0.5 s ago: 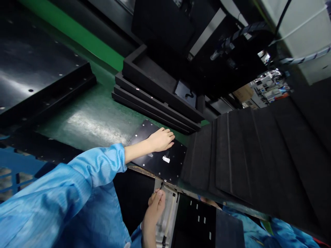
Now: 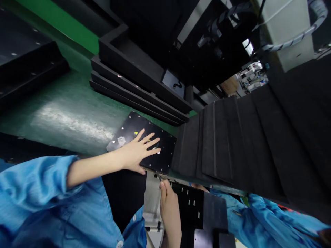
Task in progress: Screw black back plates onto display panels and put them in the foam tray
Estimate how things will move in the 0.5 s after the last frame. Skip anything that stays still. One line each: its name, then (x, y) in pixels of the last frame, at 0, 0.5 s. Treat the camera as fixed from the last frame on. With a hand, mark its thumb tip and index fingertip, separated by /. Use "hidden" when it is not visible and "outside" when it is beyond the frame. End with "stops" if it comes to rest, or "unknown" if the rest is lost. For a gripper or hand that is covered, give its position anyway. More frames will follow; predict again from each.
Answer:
black back plate with stickers: (143, 145) (158, 140)
left hand: (147, 169)/(161, 148) (160, 145)/(163, 143)

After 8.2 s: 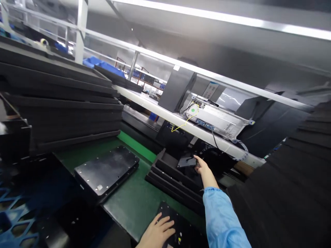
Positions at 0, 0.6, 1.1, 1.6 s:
small metal hand tool: (202, 187) (195, 160) (161, 154) (156, 160)
display panel with ribbon cable: (187, 162) (185, 169) hidden hidden
left hand: outside/(176, 232) outside/(174, 233) (167, 245)/(172, 232) unknown
right hand: (194, 155)/(194, 158) (186, 161)/(184, 161) (163, 158)/(165, 154) (156, 158)/(161, 160)

